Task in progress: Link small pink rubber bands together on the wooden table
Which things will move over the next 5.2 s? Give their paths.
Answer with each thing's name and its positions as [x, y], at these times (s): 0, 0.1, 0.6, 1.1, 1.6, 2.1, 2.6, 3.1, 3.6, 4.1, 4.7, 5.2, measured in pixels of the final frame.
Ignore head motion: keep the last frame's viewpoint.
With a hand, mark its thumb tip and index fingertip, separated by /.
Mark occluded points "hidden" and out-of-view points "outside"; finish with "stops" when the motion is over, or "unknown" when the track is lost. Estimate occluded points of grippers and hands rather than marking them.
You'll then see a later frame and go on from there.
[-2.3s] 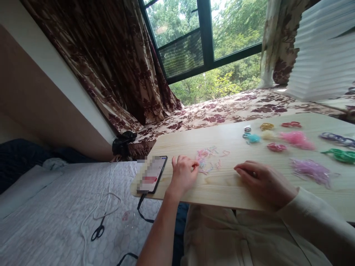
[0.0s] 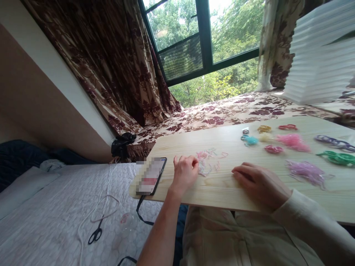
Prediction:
small pale yellow rubber band: hidden hidden [201, 163] [223, 169] [230, 170] [236, 169] [267, 134] [252, 134] hidden hidden hidden hidden
left hand: [196, 163]/[199, 165] [197, 163]/[200, 166] [198, 164]/[203, 166] [220, 169]/[226, 172] [227, 170]/[231, 172] [220, 169]/[224, 173] [199, 164]/[203, 168] [194, 164]/[198, 167] [195, 166]/[198, 168] [196, 170]/[200, 171] [197, 172]/[202, 170] [192, 174]/[199, 176]
right hand: [235, 171]/[232, 175] [235, 172]/[232, 175] [235, 171]/[232, 175] [235, 170]/[229, 166] [235, 170]/[231, 169] [237, 169]/[236, 174] [266, 135]/[271, 138] [247, 131]/[247, 128] [251, 133]/[253, 135] [228, 173]/[226, 178] stops

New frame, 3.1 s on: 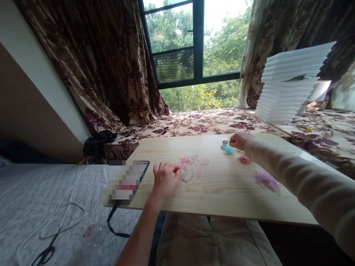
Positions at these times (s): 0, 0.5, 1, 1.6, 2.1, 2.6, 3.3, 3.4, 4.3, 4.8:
left hand: [177, 169]/[180, 172] [178, 171]/[181, 174] [178, 175]/[182, 176] [179, 177]/[184, 176] [174, 180]/[181, 181] [173, 180]/[180, 181] [179, 178]/[181, 183] [179, 178]/[180, 183] [193, 181]/[198, 184] [197, 180]/[200, 182]
right hand: [227, 142]/[227, 138] [230, 143]/[232, 146] [208, 179]/[205, 184] [208, 178]/[205, 181] [208, 179]/[205, 182] [208, 179]/[205, 182] [207, 179]/[205, 181] [207, 179]/[205, 182] [206, 182]/[202, 183] [207, 181]/[206, 186]

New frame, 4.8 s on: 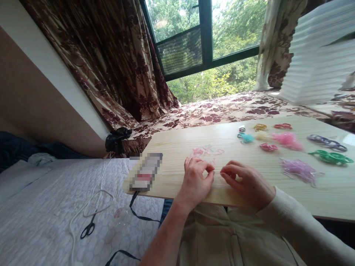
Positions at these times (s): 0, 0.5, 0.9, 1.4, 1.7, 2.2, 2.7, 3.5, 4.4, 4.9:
small lilac rubber band: [220, 173] [287, 162] [307, 164] hidden hidden hidden hidden hidden hidden hidden
small translucent rubber band: hidden hidden hidden hidden hidden hidden hidden hidden [233, 164] [313, 142]
left hand: [211, 170]/[215, 173] [201, 168]/[205, 170] [199, 167]/[203, 168] [195, 167]/[199, 167] [203, 167]/[210, 165] [200, 165]/[206, 164] [215, 160]/[216, 162] [212, 158]/[215, 162] [224, 164]/[226, 168] [219, 160]/[222, 163]
right hand: [223, 171]/[222, 177] [288, 161]/[285, 165] [307, 162]/[307, 168] [240, 169]/[238, 174] [233, 166]/[229, 169] [233, 168]/[229, 170] [233, 168]/[228, 171] [233, 168]/[228, 171] [235, 164]/[233, 169] [310, 142]/[311, 146]

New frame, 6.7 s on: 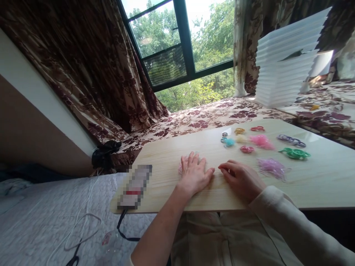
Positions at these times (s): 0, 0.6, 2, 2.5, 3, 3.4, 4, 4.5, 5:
small pale yellow rubber band: hidden hidden hidden hidden [188, 171] [204, 166] [214, 169] [218, 170] hidden
left hand: [213, 168]/[206, 161] [185, 183]/[187, 177] [180, 175]/[184, 170] [184, 169]/[186, 171] [184, 169]/[186, 173] [200, 166]/[204, 169] [210, 170]/[214, 172] [207, 169]/[212, 170] [203, 168]/[207, 165]

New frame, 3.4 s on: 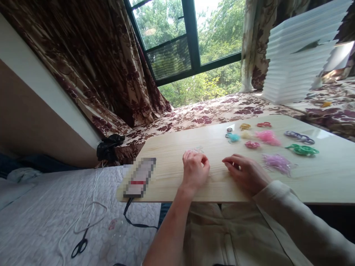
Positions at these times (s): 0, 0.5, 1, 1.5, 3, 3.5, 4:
small pale yellow rubber band: [208, 160] [218, 163] [222, 165] hidden hidden hidden hidden
left hand: [204, 160]/[208, 164] [214, 164]/[219, 167] [211, 163]/[216, 165] [207, 163]/[211, 160] [187, 166]/[193, 163] [197, 174]/[200, 172] [201, 175]/[202, 176]

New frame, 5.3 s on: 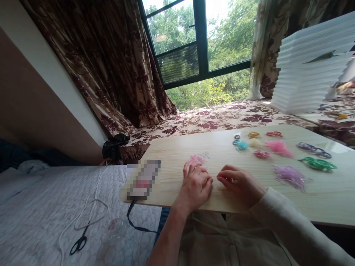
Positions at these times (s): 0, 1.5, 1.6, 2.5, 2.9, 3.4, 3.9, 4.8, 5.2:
small translucent rubber band: [216, 177] [292, 149] hidden hidden hidden hidden hidden hidden hidden
small pale rubber band: hidden hidden hidden hidden hidden hidden [190, 174] [214, 176] [215, 173]
left hand: [210, 179]/[213, 182] [201, 175]/[204, 178] [200, 174]/[204, 177] [187, 171]/[191, 172] [188, 176]/[191, 175] [189, 176]/[192, 175] [186, 174]/[190, 179] [210, 176]/[214, 178] [211, 174]/[215, 175]
right hand: [218, 176]/[218, 182] [288, 143]/[289, 139] [294, 143]/[296, 143] [225, 175]/[221, 178] [224, 175]/[220, 177] [224, 174]/[221, 178] [224, 174]/[221, 178] [224, 175]/[221, 178] [224, 175]/[219, 172]

